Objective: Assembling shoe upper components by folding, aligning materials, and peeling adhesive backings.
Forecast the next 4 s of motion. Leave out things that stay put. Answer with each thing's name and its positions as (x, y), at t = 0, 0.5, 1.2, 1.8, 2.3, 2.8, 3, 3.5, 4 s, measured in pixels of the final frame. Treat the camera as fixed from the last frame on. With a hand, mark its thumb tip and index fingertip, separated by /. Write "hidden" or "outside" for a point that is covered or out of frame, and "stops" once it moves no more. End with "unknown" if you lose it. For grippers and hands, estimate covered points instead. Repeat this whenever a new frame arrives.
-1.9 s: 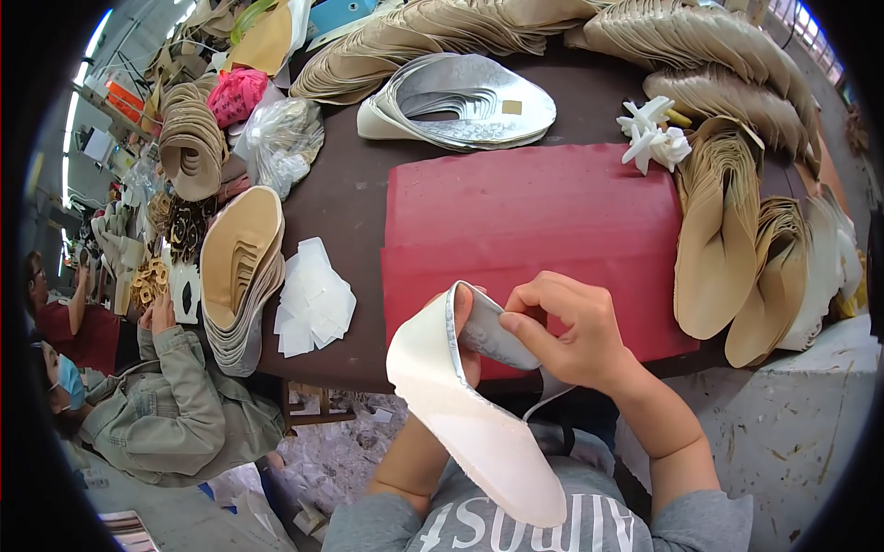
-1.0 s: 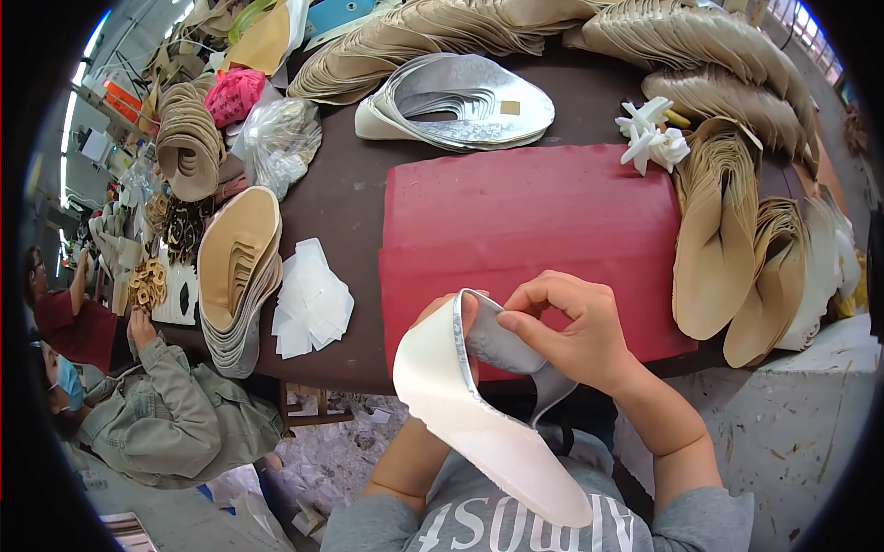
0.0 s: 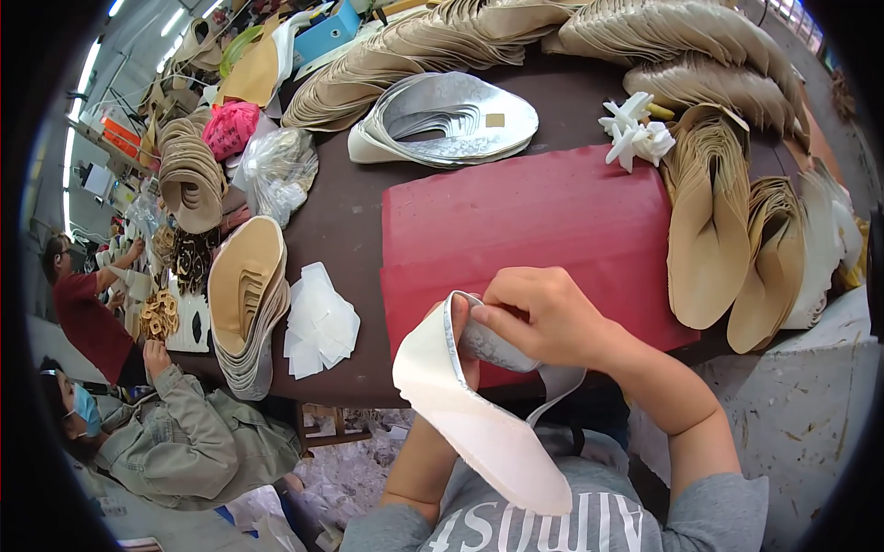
silver shoe upper with white inside: (463, 397) (473, 404) (468, 377) (495, 340) (495, 340) (469, 253) (506, 273) (504, 287) (514, 277)
white foam strip: hidden hidden hidden hidden (634, 163) (623, 293) (520, 291) (499, 270) (509, 257)
left hand: (447, 302)/(463, 304) (438, 296)/(452, 285) (422, 293)/(425, 260) (394, 364)/(395, 318) (434, 284)/(441, 242) (456, 303)/(472, 268) (479, 286)/(503, 258) (473, 282)/(507, 249) (502, 288)/(511, 255)
right hand: (494, 299)/(498, 312) (540, 324)/(537, 320) (607, 189)/(580, 188) (613, 143)/(612, 136) (639, 181)/(637, 164) (632, 289)/(641, 255) (539, 295)/(545, 266) (520, 271)/(526, 247) (528, 264)/(537, 243)

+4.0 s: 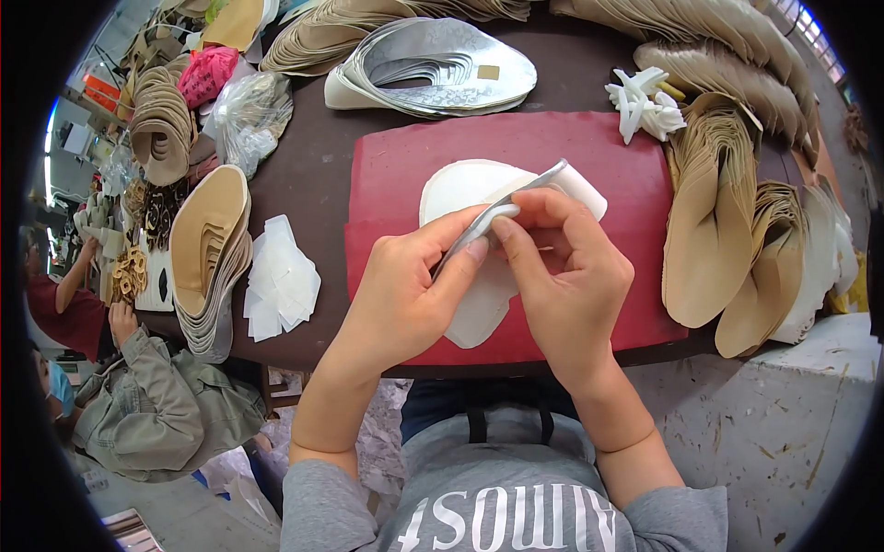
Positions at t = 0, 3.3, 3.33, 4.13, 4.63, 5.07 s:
silver shoe upper with white inside: (490, 248) (467, 252) (456, 256) (628, 274) (537, 308) (525, 278)
left hand: (474, 261)/(490, 220) (419, 399)/(422, 391) (444, 388)/(446, 369) (588, 268)/(624, 222) (539, 409)/(556, 387) (486, 360)/(494, 348)
right hand: (510, 233)/(524, 207) (519, 230)/(529, 202) (512, 238)/(522, 211) (702, 346)/(721, 330) (728, 361)/(729, 359) (712, 362)/(713, 361)

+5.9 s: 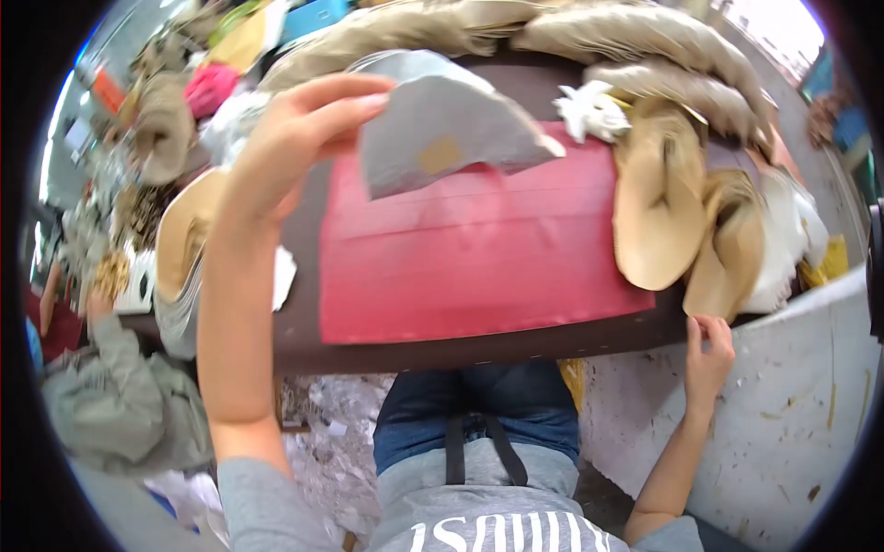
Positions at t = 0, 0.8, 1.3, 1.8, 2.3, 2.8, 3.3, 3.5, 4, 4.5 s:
silver shoe upper with white inside: (449, 127) (482, 240) (415, 304) (415, 304) (415, 304) (415, 304) (415, 304) (415, 304) (516, 207) (470, 254)
tan shoe lining: (725, 255) (725, 255) (744, 280) (617, 265) (533, 203) (465, 263) (467, 270) (465, 270) (450, 266) (463, 272)
left hand: (372, 106)/(392, 97) (502, 303)/(519, 286) (582, 325)/(589, 306) (541, 245)/(555, 241) (443, 184)/(449, 152) (414, 250)/(405, 223) (417, 253)/(406, 236) (417, 256)/(404, 240) (485, 325)/(495, 286) (514, 304)/(515, 262)
right hand: (694, 324)/(695, 323) (765, 312)/(765, 302) (775, 256)/(779, 246) (688, 184)/(680, 181) (588, 141)/(586, 128) (511, 260)/(512, 233) (510, 267)/(512, 247) (510, 269)/(510, 248) (520, 268)/(514, 246) (553, 213)/(548, 198)

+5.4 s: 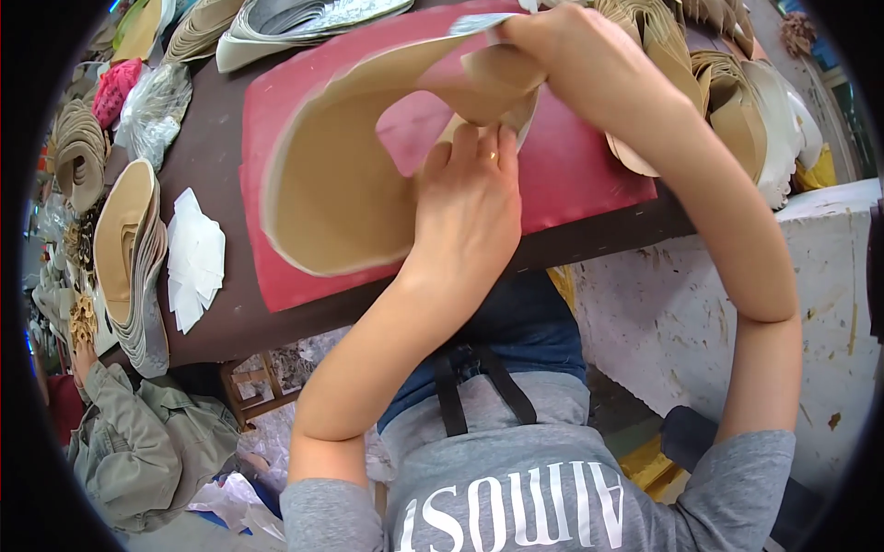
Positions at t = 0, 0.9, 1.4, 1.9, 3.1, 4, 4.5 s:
silver shoe upper with white inside: (380, 152) (451, 101) (449, 85) (538, 107) (347, 127) (287, 166) (312, 153)
tan shoe lining: (359, 172) (471, 71) (477, 68) (555, 34) (386, 192) (309, 204) (370, 152)
left hand: (496, 190)/(497, 141) (530, 137)/(507, 105) (542, 113)/(533, 92) (501, 146)/(495, 152) (285, 221)/(295, 193) (310, 274)/(294, 234) (263, 278)/(259, 245)
right hand: (540, 74)/(530, 66) (560, 76)/(566, 64) (555, 65)/(566, 56) (563, 109)/(579, 108) (450, 206)/(412, 166) (386, 264)/(357, 217) (302, 313)/(288, 226)

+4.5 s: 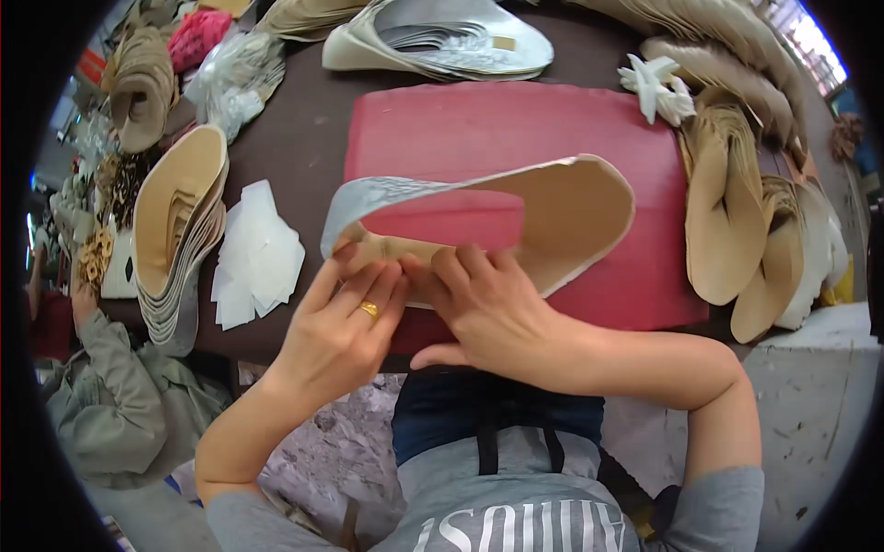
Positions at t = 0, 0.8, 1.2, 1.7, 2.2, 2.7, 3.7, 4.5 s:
silver shoe upper with white inside: (470, 207) (413, 187) (456, 198) (456, 243) (409, 207) (134, 137) (183, 248) (183, 248)
tan shoe lining: (539, 235) (412, 163) (449, 177) (463, 214) (367, 319) (128, 114) (178, 215) (178, 215)
silver shoe upper with white inside: (445, 37) (445, 37) (445, 37) (445, 37) (445, 37) (445, 37) (416, 36) (420, 288)
left hand: (388, 315)/(394, 282) (447, 367)/(462, 346) (439, 352)/(440, 339) (486, 427)/(435, 423) (218, 288)/(258, 316) (111, 272)/(116, 271) (405, 102)/(414, 75) (234, 338)/(224, 318)
right hand: (423, 358)/(421, 268) (559, 350)/(534, 328) (544, 330)/(533, 319) (625, 291)/(609, 233) (614, 170)/(593, 171) (595, 183)/(566, 201) (468, 57)/(469, 54) (288, 288)/(266, 273)

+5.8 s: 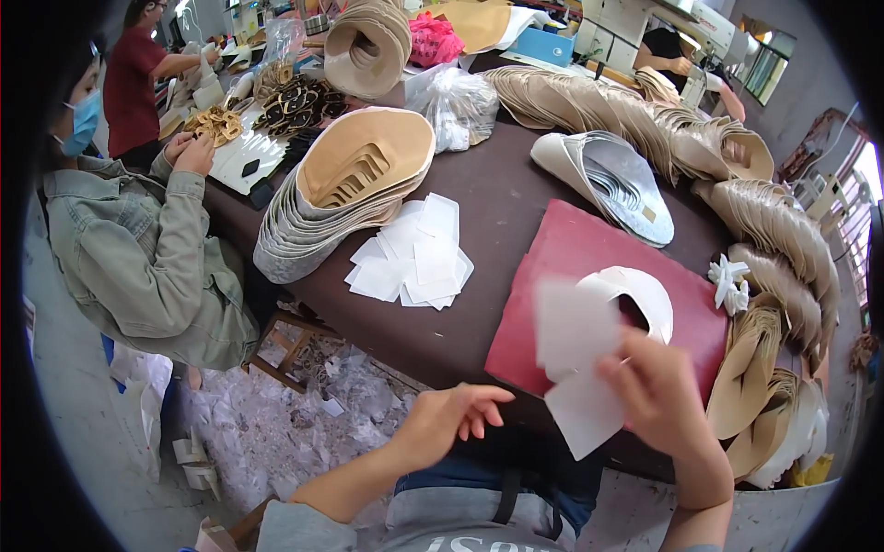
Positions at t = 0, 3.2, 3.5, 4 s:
silver shoe upper with white inside: (622, 317) (615, 287) (614, 337) (632, 327)
white reinforcement sheet: (575, 324) (678, 374) (691, 432) (644, 377)
left hand: (500, 411)/(521, 400) (685, 333)/(673, 292) (679, 383)/(707, 365) (659, 372)/(658, 344)
right hand: (583, 369)/(583, 367) (710, 372)/(715, 368) (721, 388)/(724, 385) (705, 344)/(690, 353)

